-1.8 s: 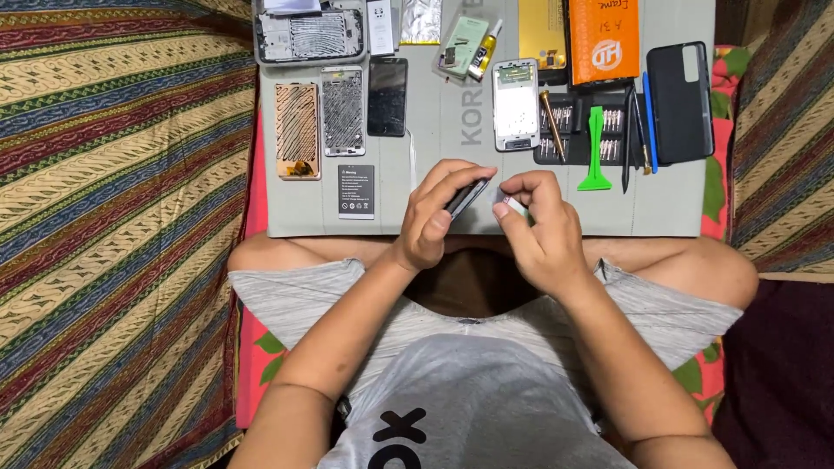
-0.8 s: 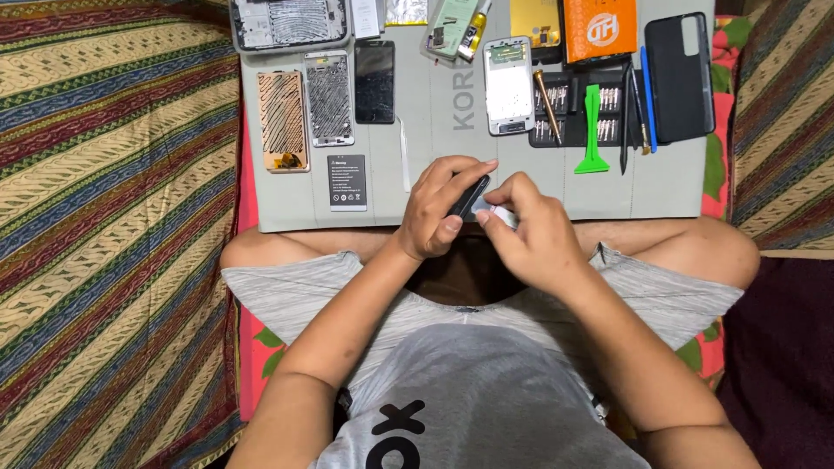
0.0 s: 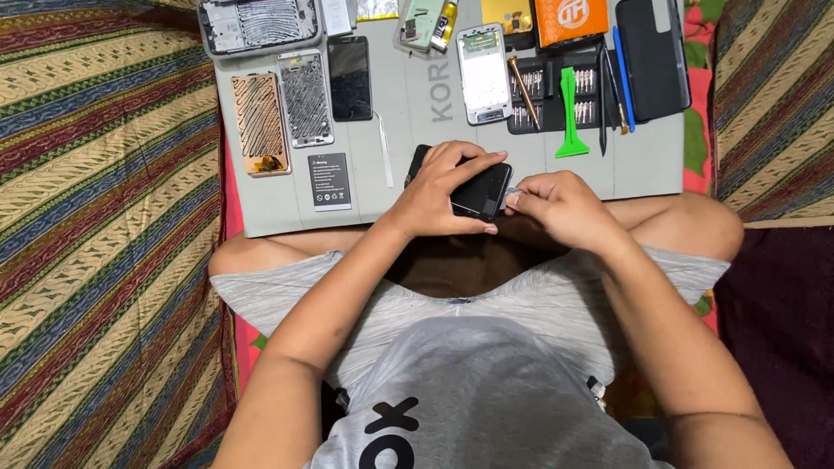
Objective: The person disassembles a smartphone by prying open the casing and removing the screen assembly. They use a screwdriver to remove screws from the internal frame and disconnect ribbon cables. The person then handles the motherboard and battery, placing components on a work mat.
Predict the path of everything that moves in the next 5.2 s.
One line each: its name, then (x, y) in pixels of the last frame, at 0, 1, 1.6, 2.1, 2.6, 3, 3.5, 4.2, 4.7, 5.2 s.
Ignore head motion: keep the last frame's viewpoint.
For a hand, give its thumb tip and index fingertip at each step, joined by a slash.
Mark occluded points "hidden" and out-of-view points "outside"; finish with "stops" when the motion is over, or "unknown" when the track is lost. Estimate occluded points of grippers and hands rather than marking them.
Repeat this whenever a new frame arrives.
black plastic phone midframe: (459, 181) (469, 196) (455, 189) (446, 173) (440, 163) (435, 158) (417, 121) (420, 115) (420, 117) (460, 142)
phone body with screen and motherboard: (459, 181) (469, 196) (455, 189) (446, 173) (440, 163) (435, 158) (417, 121) (420, 115) (422, 115) (460, 142)
thin flat metal pry tool: (515, 199) (506, 217) (500, 221) (498, 202) (499, 182) (496, 176) (483, 131) (476, 126) (496, 168) (515, 208)
left hand: (498, 235)/(503, 155) (485, 257)/(509, 171) (484, 252)/(508, 175) (485, 225)/(495, 156) (487, 203)/(485, 137) (488, 191)/(476, 120) (468, 143)/(450, 119) (474, 141)/(449, 113) (469, 140)/(389, 103) (426, 149)/(385, 116)
right hand: (516, 203)/(513, 215) (502, 219)/(505, 240) (499, 224)/(504, 238) (502, 204)/(501, 214) (500, 185)/(497, 198) (505, 160)/(489, 166) (464, 145)/(460, 126) (469, 131)/(472, 124) (486, 130)/(471, 132) (495, 145)/(498, 128)

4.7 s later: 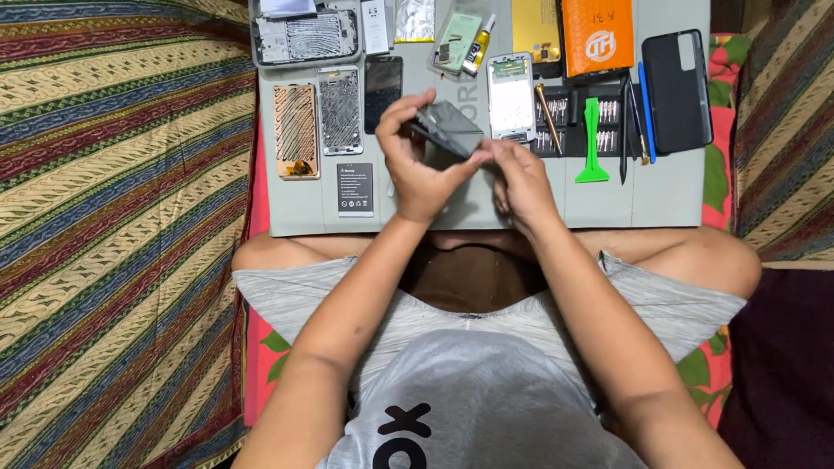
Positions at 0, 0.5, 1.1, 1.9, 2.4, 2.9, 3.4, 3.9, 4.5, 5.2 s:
black plastic phone midframe: (443, 129) (478, 156) (466, 170) (462, 165) (461, 171) (472, 165) (474, 162) (478, 162) (486, 155) (475, 139)
phone body with screen and motherboard: (446, 128) (478, 156) (463, 168) (462, 165) (461, 171) (472, 165) (474, 162) (478, 162) (486, 155) (475, 139)
thin flat metal pry tool: (510, 184) (525, 222) hidden hidden (525, 192) (492, 165) (493, 161) (493, 152) (513, 137) (492, 108)
left hand: (490, 151)/(418, 113) (446, 159)/(409, 127) (431, 131)/(415, 146) (465, 154)/(436, 146) (471, 171)/(447, 157) (483, 168)/(468, 138) (487, 164)/(473, 132) (489, 159)/(479, 124) (499, 155)/(496, 124) (463, 116)/(466, 90)
right hand: (503, 147)/(488, 148) (511, 162)/(513, 147) (493, 189)/(500, 188) (479, 191)/(482, 175) (520, 189)/(508, 161) (493, 155)/(481, 153) (495, 148)/(480, 151) (497, 153)/(485, 153) (512, 149)/(507, 139) (500, 116)/(496, 109)

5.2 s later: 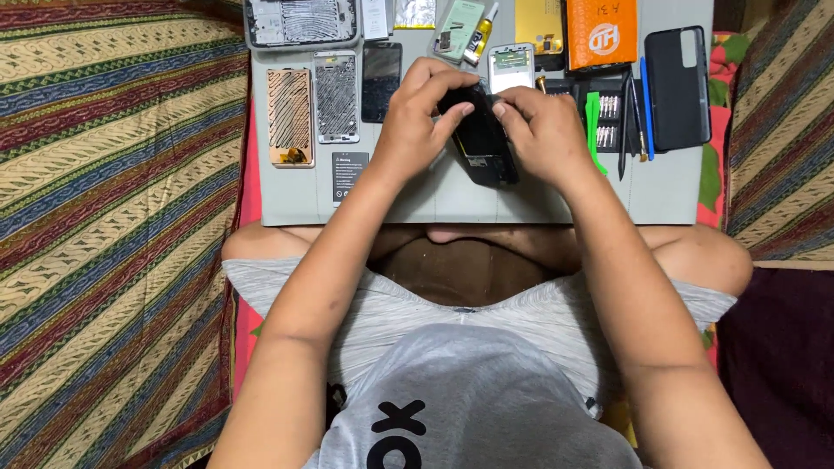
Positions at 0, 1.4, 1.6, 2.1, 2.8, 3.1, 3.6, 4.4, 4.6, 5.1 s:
black plastic phone midframe: (478, 133) (469, 159) (459, 163) (461, 166) (459, 167) (460, 167) (469, 141) stops
phone body with screen and motherboard: (478, 133) (469, 157) (459, 159) (461, 163) (459, 164) (461, 163) (469, 138) (476, 140) (477, 138) (486, 142)
thin flat metal pry tool: (496, 102) (496, 161) (489, 168) (482, 173) (476, 199) (478, 207) (486, 184) (488, 184) (489, 182) (495, 180)
left hand: (468, 109)/(472, 82) (472, 142)/(468, 109) (489, 228)/(465, 164) (480, 232)/(462, 186) (477, 234)/(459, 187) (479, 233)/(463, 186) (488, 208)/(472, 159) (485, 210)/(476, 160) (478, 208)/(477, 161) (477, 205)/(474, 159)
right hand: (504, 110)/(500, 103) (502, 164)/(492, 165) (494, 172)/(485, 172) (488, 179)/(476, 180) (489, 206)/(475, 204) (485, 213)/(474, 216) (497, 187)/(490, 198) (492, 185)/(486, 192) (491, 184)/(485, 193) (499, 182)/(497, 197)

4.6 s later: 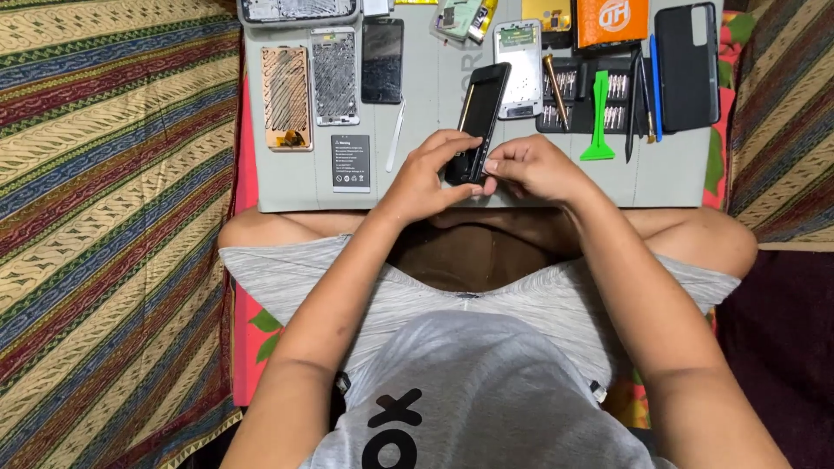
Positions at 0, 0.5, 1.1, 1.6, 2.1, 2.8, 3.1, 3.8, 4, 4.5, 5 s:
black plastic phone midframe: (478, 124) (475, 125) (432, 67) (430, 71) (433, 119) (439, 144) (445, 144) (470, 159) (470, 161) (465, 156) (450, 159)
thin flat metal pry tool: (491, 167) (497, 164) (509, 147) (512, 151) (504, 148) (504, 141) (507, 131) hidden hidden hidden (522, 106)
left hand: (480, 193)/(479, 144) (479, 190)/(476, 143) (437, 119)/(424, 84) (400, 105)/(404, 74) (409, 151)/(413, 127) (402, 175)/(405, 152) (404, 177)/(408, 153) (429, 179)/(434, 161) (434, 144)/(421, 110) (450, 105)/(455, 94) (441, 108)/(449, 108)
right hand: (493, 169)/(487, 177) (501, 166)/(498, 182) (507, 157)/(505, 167) (506, 159)/(507, 160) (509, 157)/(509, 151) (526, 160)/(517, 142) (526, 156)/(519, 134) (515, 131)/(506, 129) (517, 131)/(508, 130) (508, 128)/(498, 127) (485, 138)/(478, 136)

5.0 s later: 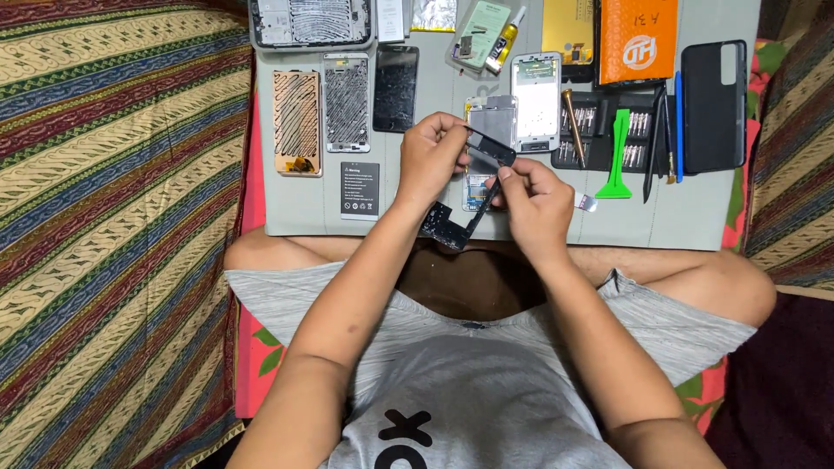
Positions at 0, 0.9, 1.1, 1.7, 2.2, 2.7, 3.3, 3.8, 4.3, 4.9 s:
black plastic phone midframe: (469, 189) (488, 196) (492, 197) (500, 197) (504, 208) (481, 210) (502, 215) stops
gold precision screwdriver: (575, 128) (575, 128) (575, 128) (575, 128) (575, 128) (573, 121) (556, 162) (545, 165) stops
left hand: (463, 134)/(470, 133) (470, 135)/(480, 130) (469, 135)/(478, 132) (448, 165)/(476, 147) (460, 173)/(472, 157) (440, 171)/(450, 161) (468, 174)/(482, 163) stops
right hand: (508, 172)/(500, 169) (533, 167)/(525, 165) (536, 168)/(528, 164) (457, 204)/(464, 192) (455, 215)/(455, 207) (574, 148)/(583, 130) (525, 163)/(542, 156) (512, 165)/(532, 160) stops

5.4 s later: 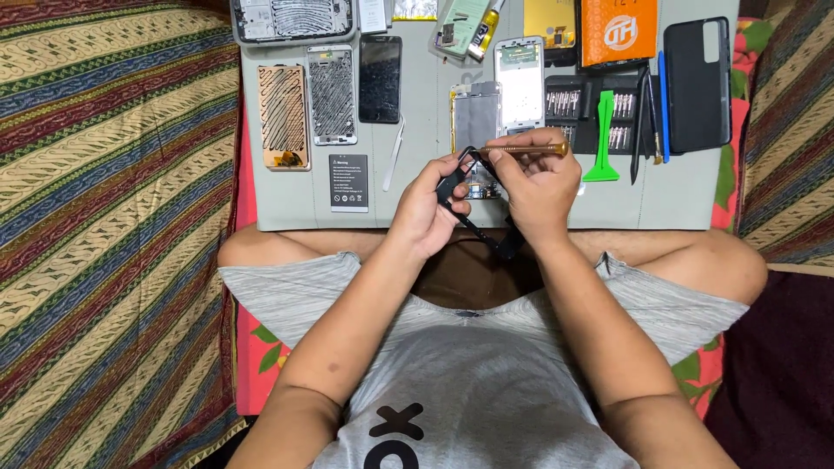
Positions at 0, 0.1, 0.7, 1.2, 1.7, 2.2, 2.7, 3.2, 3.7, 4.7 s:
black plastic phone midframe: (486, 202) (486, 201) (481, 206) (480, 212) (446, 203) (390, 204) (361, 246) (402, 171) (464, 109) (468, 103)
gold precision screwdriver: (525, 149) (525, 148) (517, 157) (524, 159) (585, 100) stops
silver curved tweezers: (394, 154) (394, 154) (394, 154) (394, 154) (394, 154) (394, 154) (404, 141) (565, 155) (582, 119) (559, 99)
left hand: (454, 162)/(469, 152) (455, 162)/(468, 152) (452, 164)/(464, 154) (452, 169)/(464, 159) (404, 164)/(415, 150) (349, 177)/(349, 171) (309, 211)/(316, 218) (366, 139)/(397, 113) (512, 153)/(523, 37) (514, 144)/(540, 48)
right hand: (492, 152)/(512, 146) (494, 150)/(511, 144) (489, 156)/(505, 155) (490, 159)/(506, 155) (574, 125)/(588, 104) (454, 145)/(463, 145) (414, 147)/(425, 148) (561, 158)/(573, 131) (569, 125)/(570, 112) (552, 113)/(553, 91)

